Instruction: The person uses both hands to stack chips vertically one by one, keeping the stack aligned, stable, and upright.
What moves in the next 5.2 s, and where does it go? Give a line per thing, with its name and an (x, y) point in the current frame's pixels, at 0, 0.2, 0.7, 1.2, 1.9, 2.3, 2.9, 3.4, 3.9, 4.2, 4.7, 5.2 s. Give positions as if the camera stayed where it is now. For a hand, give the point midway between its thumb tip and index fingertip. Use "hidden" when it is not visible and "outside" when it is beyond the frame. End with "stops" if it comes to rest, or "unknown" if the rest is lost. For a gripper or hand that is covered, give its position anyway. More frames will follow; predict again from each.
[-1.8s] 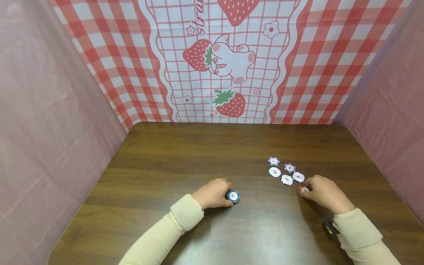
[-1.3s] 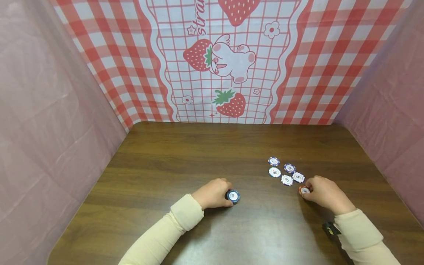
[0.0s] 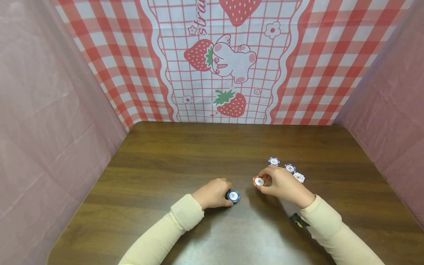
red poker chip: (259, 181) (252, 183) (239, 192) (235, 194) stops
right hand: (263, 182) (255, 184) (243, 193) (239, 194) (239, 196) (239, 197) (253, 189) (278, 181) (292, 182) stops

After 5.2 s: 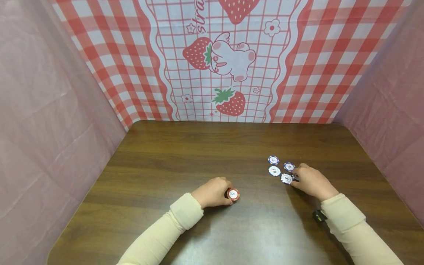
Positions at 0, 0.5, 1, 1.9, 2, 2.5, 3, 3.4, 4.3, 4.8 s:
white poker chip marked 5: (286, 178) (286, 178) (286, 177) (263, 176) (259, 178) (241, 187) (235, 192) stops
right hand: (294, 180) (289, 180) (289, 180) (268, 178) (263, 179) (245, 187) (240, 193) (239, 194) (238, 196) (243, 187)

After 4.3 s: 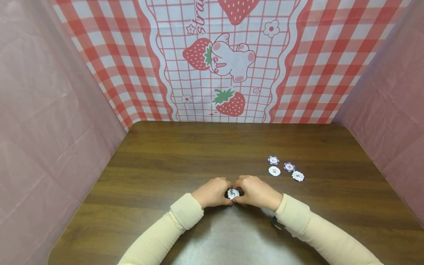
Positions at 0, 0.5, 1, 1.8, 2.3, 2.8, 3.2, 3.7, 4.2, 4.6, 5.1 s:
white poker chip marked 5: (298, 176) (298, 176) (298, 176) (299, 174) (298, 174) (299, 175) (299, 175) (295, 174) (281, 172) (269, 174) (252, 179)
right hand: (238, 196) (243, 187) (267, 175) (296, 173) (300, 178) (303, 179) (304, 179) (298, 175) (285, 173) (271, 175) (256, 180)

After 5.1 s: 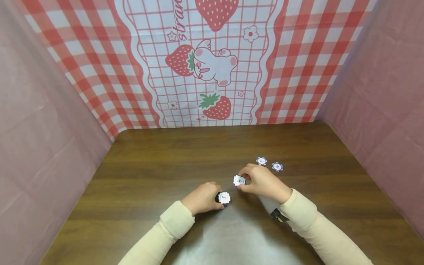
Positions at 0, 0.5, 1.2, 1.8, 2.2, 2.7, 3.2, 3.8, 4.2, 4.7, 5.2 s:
white poker chip marked 5: (239, 180) (227, 190) (225, 196) stops
right hand: (243, 182) (232, 191) (231, 197) (229, 199) (229, 199) (238, 185) (256, 170) (267, 173) (268, 174) (267, 174) (260, 174)

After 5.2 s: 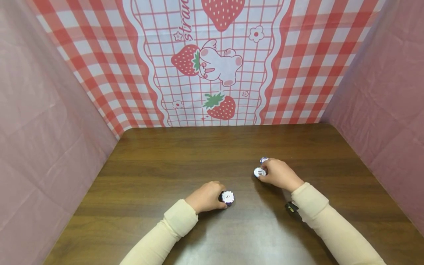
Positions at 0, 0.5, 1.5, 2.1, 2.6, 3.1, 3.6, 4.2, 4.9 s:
white poker chip marked 10: (260, 173) (246, 179) (230, 194) stops
right hand: (264, 174) (251, 179) (235, 195) (234, 198) (234, 198) (235, 194) (250, 177) (273, 167) (284, 170)

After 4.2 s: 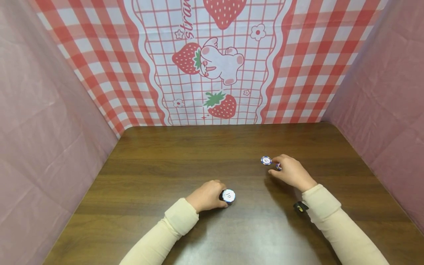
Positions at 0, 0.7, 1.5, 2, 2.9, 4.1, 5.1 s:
blue poker chip with striped rim: (280, 167) (282, 166) (281, 167) (278, 167) (251, 172) (230, 191) (228, 195)
right hand: (274, 166) (285, 169) (285, 169) (283, 169) (256, 173) (235, 192) (233, 196)

